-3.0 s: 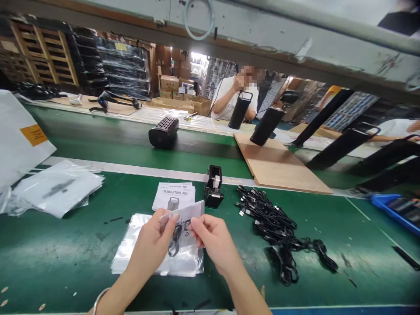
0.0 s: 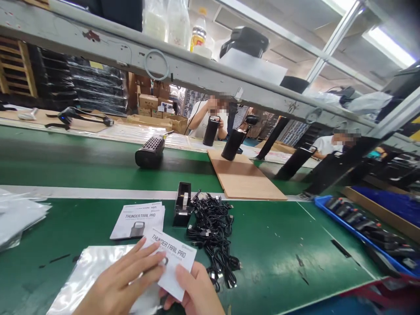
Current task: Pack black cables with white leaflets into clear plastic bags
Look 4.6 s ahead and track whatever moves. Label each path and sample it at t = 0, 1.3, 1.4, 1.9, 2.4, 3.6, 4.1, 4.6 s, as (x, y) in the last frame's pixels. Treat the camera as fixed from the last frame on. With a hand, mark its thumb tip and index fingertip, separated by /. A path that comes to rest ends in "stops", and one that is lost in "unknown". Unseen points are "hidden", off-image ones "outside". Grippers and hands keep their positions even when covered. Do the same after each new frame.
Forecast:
white product leaflet: (168, 261) (188, 270) (185, 270) (178, 281) (164, 284) (124, 271) (128, 272) (128, 272)
clear plastic bag: (105, 276) (113, 278) (113, 279) (113, 279) (114, 277) (113, 279) (127, 269) (126, 274)
coiled black cable: hidden hidden hidden hidden hidden (159, 272) (125, 264) (123, 288)
left hand: (142, 276)/(163, 267) (143, 274)/(143, 282) (143, 274)/(144, 282) (144, 281)/(146, 280) (145, 278)/(145, 283) (140, 267)/(136, 277) (126, 242)/(123, 250) (125, 244)/(137, 226)
right hand: (181, 262)/(165, 259) (190, 275)/(187, 278) (187, 277)/(184, 281) (188, 283)/(187, 277) (184, 275)/(182, 291) (168, 269)/(158, 273) (124, 262)/(129, 263) (134, 246)/(136, 249)

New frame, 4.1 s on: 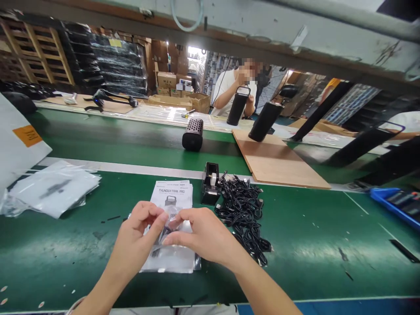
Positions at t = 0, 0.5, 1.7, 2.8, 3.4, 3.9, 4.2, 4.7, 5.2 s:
white product leaflet: (169, 241) (174, 245) (177, 220) (179, 218) hidden hidden hidden hidden hidden
clear plastic bag: (168, 238) (173, 247) (177, 220) (178, 218) hidden hidden hidden hidden hidden
coiled black cable: (167, 234) (173, 260) (181, 227) (181, 229) hidden hidden hidden hidden hidden
white product leaflet: (172, 195) (172, 195) (172, 195) (172, 195) (169, 197) (157, 210) (178, 213) (205, 220) (215, 236)
left hand: (165, 215)/(164, 222) (168, 219)/(175, 203) (170, 208)/(171, 216) (175, 215)/(171, 226) unknown
right hand: (167, 233)/(170, 234) (182, 224)/(183, 228) (218, 184)/(218, 194) (181, 211)/(186, 223) (174, 217)/(169, 198) (169, 212)/(159, 217) (183, 244)/(175, 244) (219, 220)/(215, 218) (227, 239)/(224, 235)

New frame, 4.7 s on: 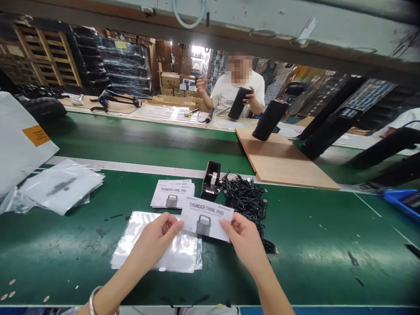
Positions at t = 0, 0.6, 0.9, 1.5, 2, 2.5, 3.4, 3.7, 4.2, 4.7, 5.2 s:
white product leaflet: (207, 220) (217, 235) (218, 239) (225, 239) (225, 242) (218, 255) (203, 245) (171, 237) (173, 230) stops
coiled black cable: hidden hidden hidden hidden hidden hidden hidden hidden (215, 239) (207, 230) (198, 237)
left hand: (185, 224)/(181, 231) (184, 235)/(182, 244) (184, 237)/(183, 246) (192, 240)/(184, 239) (188, 239)/(187, 249) (188, 243)/(188, 247) (191, 246)/(191, 253) (191, 245)/(189, 252) (191, 241)/(188, 249) (188, 235)/(188, 240) (186, 233)/(185, 238)
right hand: (220, 220)/(217, 218) (229, 239)/(226, 235) (231, 243)/(228, 240) (236, 244)/(234, 238) (235, 247)/(231, 242) (228, 255)/(221, 246) (209, 252)/(204, 259) (196, 241)/(191, 242) (219, 232)/(220, 240) (213, 227)/(215, 230) (202, 238)/(206, 242)

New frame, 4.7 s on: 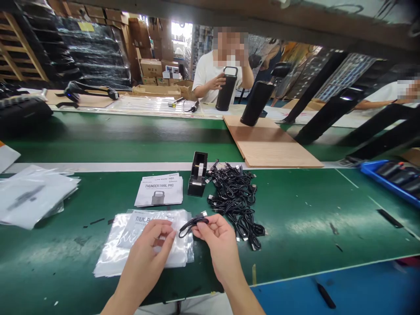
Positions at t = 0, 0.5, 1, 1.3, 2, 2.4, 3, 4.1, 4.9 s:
white product leaflet: (154, 231) (154, 231) (144, 248) (127, 241) (144, 280) (125, 259) (121, 275) (145, 242) (154, 234)
clear plastic bag: (144, 242) (144, 240) (143, 244) (133, 239) (146, 282) (130, 255) (131, 268) (148, 241) (155, 233)
coiled black cable: (193, 225) (186, 232) (159, 225) (135, 219) (140, 284) (119, 265) (108, 271) (141, 245) (150, 242)
left hand: (175, 232)/(175, 237) (172, 231)/(172, 235) (151, 220)/(153, 224) (119, 207)/(123, 215) (135, 238)/(161, 212) (128, 243)/(132, 248) (103, 225)/(111, 234) (139, 219)/(144, 212) (150, 215)/(153, 215)
right hand: (198, 221)/(202, 223) (190, 232)/(194, 236) (150, 250)/(147, 233) (127, 237)/(137, 222) (144, 276)/(154, 269) (173, 266)/(180, 263) (168, 236)/(170, 243) (167, 214)/(166, 219) (177, 207)/(179, 189)

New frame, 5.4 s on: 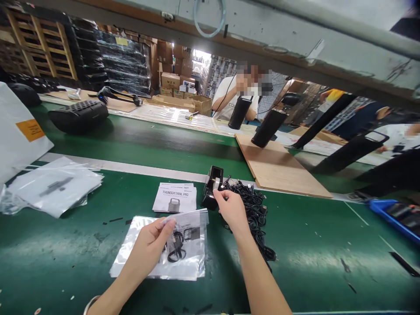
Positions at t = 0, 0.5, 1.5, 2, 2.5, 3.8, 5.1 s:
white product leaflet: (175, 199) (175, 199) (175, 199) (175, 199) (170, 198) (229, 247) (216, 264)
clear plastic bag: (156, 254) (156, 254) (156, 254) (156, 254) (156, 254) (180, 248) (176, 247)
left hand: (178, 220)/(184, 224) (173, 217)/(180, 215) unknown
right hand: (216, 189)/(217, 197) (207, 204)/(206, 214) (209, 208)/(218, 199) (189, 215)/(186, 202) (185, 214)/(180, 217) (248, 250)/(245, 257) (231, 257)/(233, 271)

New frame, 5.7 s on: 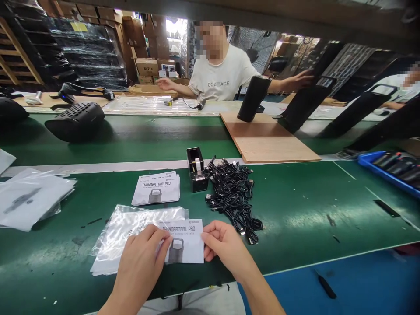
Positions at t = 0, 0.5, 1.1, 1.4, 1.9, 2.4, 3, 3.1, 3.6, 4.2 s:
white product leaflet: (178, 241) (163, 234) (174, 238) (174, 246) (148, 246) (143, 233) (143, 233) (143, 233) (143, 233) (148, 235)
clear plastic bag: (140, 238) (124, 238) (132, 239) (133, 241) (139, 249) (140, 242) stops
coiled black cable: hidden hidden hidden hidden hidden (259, 226) (271, 215) (258, 209) (231, 209) (172, 232)
left hand: (170, 238)/(169, 242) (154, 237)/(149, 233) (158, 249)/(158, 245) (167, 247)/(164, 251) (173, 247)/(174, 255) (175, 230)/(174, 236) (173, 233)/(172, 241) (172, 233)/(171, 241) (171, 233)/(170, 241) (167, 237)/(170, 238)
right hand: (198, 231)/(201, 235) (187, 224)/(188, 227) (196, 227)/(200, 234) (197, 235)/(201, 244) (173, 245)/(169, 248) (259, 221)/(259, 221) (278, 218)/(274, 219) (275, 212)/(268, 214) (235, 217)/(230, 210) (177, 234)/(170, 232)

